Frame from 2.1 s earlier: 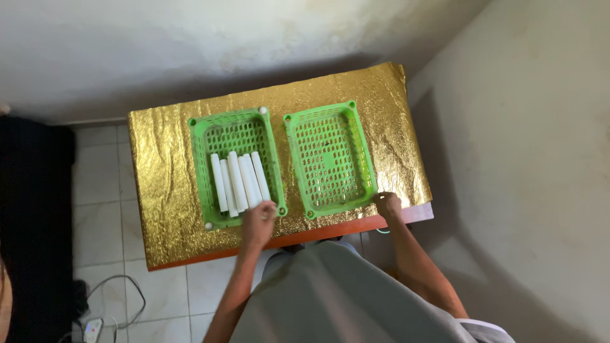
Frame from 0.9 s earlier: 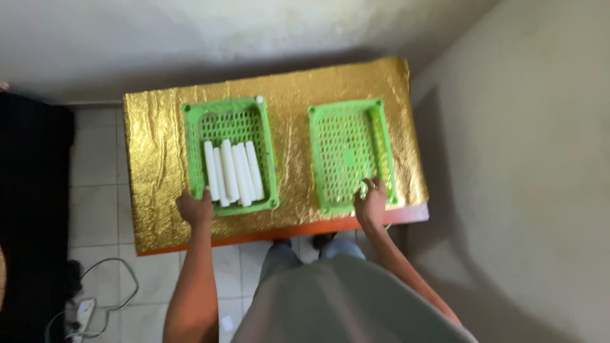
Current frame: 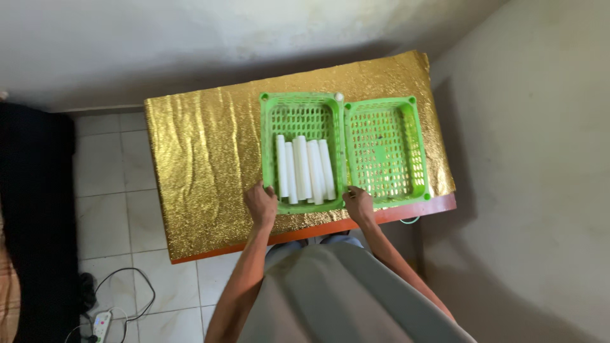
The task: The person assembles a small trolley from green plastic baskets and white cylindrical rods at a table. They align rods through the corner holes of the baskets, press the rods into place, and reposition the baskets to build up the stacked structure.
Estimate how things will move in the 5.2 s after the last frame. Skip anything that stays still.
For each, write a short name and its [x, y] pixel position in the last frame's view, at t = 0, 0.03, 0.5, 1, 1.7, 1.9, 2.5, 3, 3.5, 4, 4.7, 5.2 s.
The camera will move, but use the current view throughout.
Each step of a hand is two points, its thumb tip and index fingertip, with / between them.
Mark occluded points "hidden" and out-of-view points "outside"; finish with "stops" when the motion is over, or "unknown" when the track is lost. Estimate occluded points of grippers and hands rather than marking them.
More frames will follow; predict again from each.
green basket with white corner caps: [303, 152] [302, 151] [226, 164] [198, 176] [221, 177] stops
white cylindrical rod: [327, 170] [327, 170] [327, 170] [327, 170] [327, 170] [327, 170] [327, 170] [327, 170] [327, 170] [327, 170] [220, 184] [267, 175]
white cylindrical rod: [304, 167] [304, 167] [304, 167] [304, 167] [304, 167] [304, 167] [304, 167] [304, 167] [304, 167] [194, 186] [157, 210] [213, 170]
left hand: [268, 185]/[266, 183] [266, 186]/[264, 184] [202, 211]/[201, 211] [170, 216]/[168, 217] [194, 213]/[182, 210] [192, 209]/[171, 199] [285, 205]/[281, 195] [267, 220]/[263, 217] [250, 201]/[243, 204] [241, 200]/[233, 201] [226, 237]/[217, 236] [244, 203]/[233, 194]
right hand: [343, 192]/[347, 185] [343, 191]/[346, 184] [311, 193]/[314, 184] [338, 205]/[333, 204] [339, 208]/[331, 202] [333, 212]/[330, 198] [386, 201]/[386, 195] [370, 194]/[369, 189] [290, 191]/[286, 187] [269, 197]/[267, 193] [248, 194]/[250, 159] [277, 196]/[275, 189]

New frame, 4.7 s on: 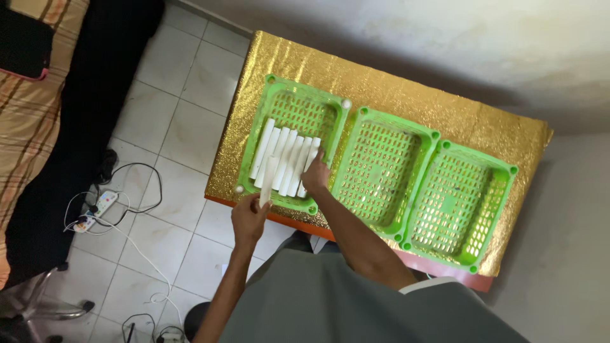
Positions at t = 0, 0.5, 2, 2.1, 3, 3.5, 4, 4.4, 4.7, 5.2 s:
green plastic basket: [458, 205] [458, 205] [443, 192] [440, 191] [437, 193] [439, 194] [445, 196] [465, 209] stops
white cylindrical rod: [309, 167] [347, 182] [476, 288] [471, 285] [476, 283] [473, 280] [491, 277] [522, 289] stops
white cylindrical rod: [269, 182] [316, 171] [458, 245] [453, 243] [450, 243] [450, 245] [461, 240] [481, 239] [527, 247] [532, 248]
left hand: [270, 203]/[261, 197] [305, 184]/[300, 171] [429, 247]/[424, 233] [419, 240]/[417, 231] [411, 239]/[413, 236] [410, 236]/[413, 235] [425, 239]/[424, 225] [457, 247]/[447, 230] [484, 252]/[486, 234] [502, 257]/[502, 242]
right hand: [303, 172]/[324, 141] [336, 194]/[336, 185] [474, 282]/[463, 284] [470, 278]/[461, 284] [475, 278]/[474, 290] [473, 277]/[470, 286] [485, 266]/[480, 275] [525, 254]/[526, 243] [506, 249]/[494, 231] [495, 261]/[476, 250]

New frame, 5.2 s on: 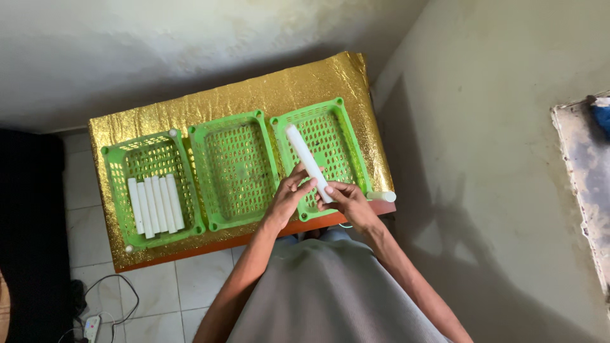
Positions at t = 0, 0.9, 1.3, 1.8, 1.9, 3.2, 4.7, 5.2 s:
green plastic basket: [321, 158] [321, 158] [321, 158] [321, 158] [321, 158] [327, 162] [329, 169] [327, 167]
white cylindrical rod: [309, 164] [316, 191] [317, 166] [300, 130] [299, 131] [284, 122] [287, 131] [283, 118]
left hand: [316, 183]/[321, 170] [293, 163]/[302, 158] [281, 164]/[287, 168] [285, 135]/[279, 135] [287, 136]/[281, 132] [301, 140]/[294, 141] [299, 143]/[294, 140] [299, 136]/[289, 134]
right hand: [327, 188]/[315, 188] [334, 207]/[327, 211] [332, 181]/[329, 187] [308, 144]/[313, 147] [308, 143]/[313, 145] [289, 118]/[291, 119] [295, 138]/[300, 138] [304, 172]/[319, 149]

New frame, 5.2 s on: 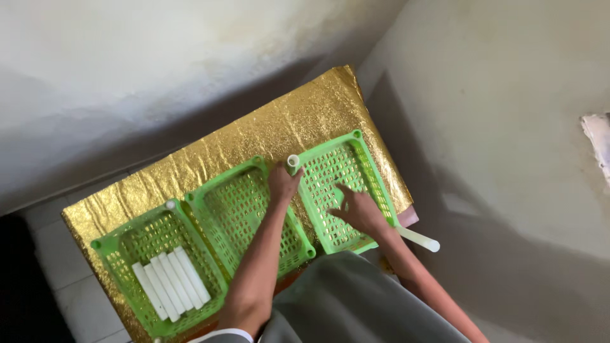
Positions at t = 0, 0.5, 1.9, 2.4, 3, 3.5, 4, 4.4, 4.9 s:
white cylindrical rod: [193, 274] [193, 274] [198, 265] [213, 252] [329, 255] [346, 267] [348, 264] hidden hidden
left hand: [307, 167]/[293, 165] [287, 208]/[275, 199] [220, 269]/[213, 279] [232, 265]/[228, 263] [317, 270]/[314, 266] [333, 238]/[334, 240] [344, 232]/[339, 237] [352, 236]/[352, 246] [345, 229]/[341, 244]
right hand: [329, 212]/[336, 181] [339, 233]/[338, 219] [277, 275]/[277, 263] [252, 267]/[253, 255] [333, 254]/[335, 263] [352, 273]/[357, 268] [355, 268]/[359, 266] [351, 264]/[353, 260] [349, 260]/[350, 254]

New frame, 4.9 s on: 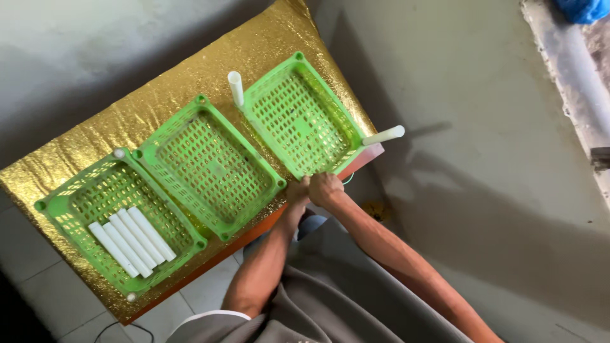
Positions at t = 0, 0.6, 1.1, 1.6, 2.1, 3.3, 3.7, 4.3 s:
white cylindrical rod: [152, 234] [152, 234] [152, 234] [152, 234] [155, 229] [354, 61] [333, 34] [318, 36]
left hand: [310, 167]/[309, 185] [304, 151]/[306, 155] [285, 174]/[296, 182] [147, 243]/[156, 236] [154, 241]/[168, 239] [271, 153]/[275, 151] [312, 119]/[301, 106] [312, 132]/[295, 83]
right hand: [316, 194]/[317, 189] [291, 163]/[307, 169] [301, 171]/[317, 164] [225, 202]/[216, 195] [161, 243]/[169, 230] [376, 67]/[368, 80] [339, 39]/[340, 30] [321, 35]/[324, 31]

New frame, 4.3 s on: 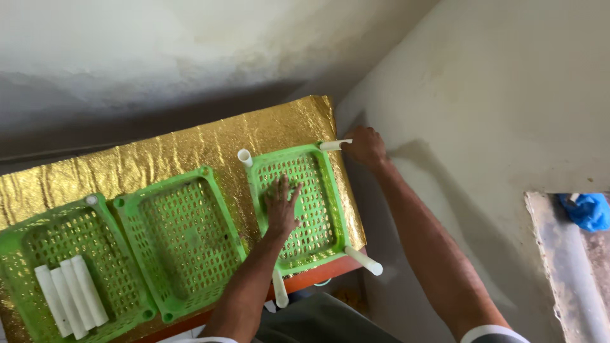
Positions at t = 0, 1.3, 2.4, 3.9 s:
right hand: [339, 145]/[343, 140] [329, 144]/[335, 139] [338, 151]/[338, 148] [311, 120]/[325, 109]

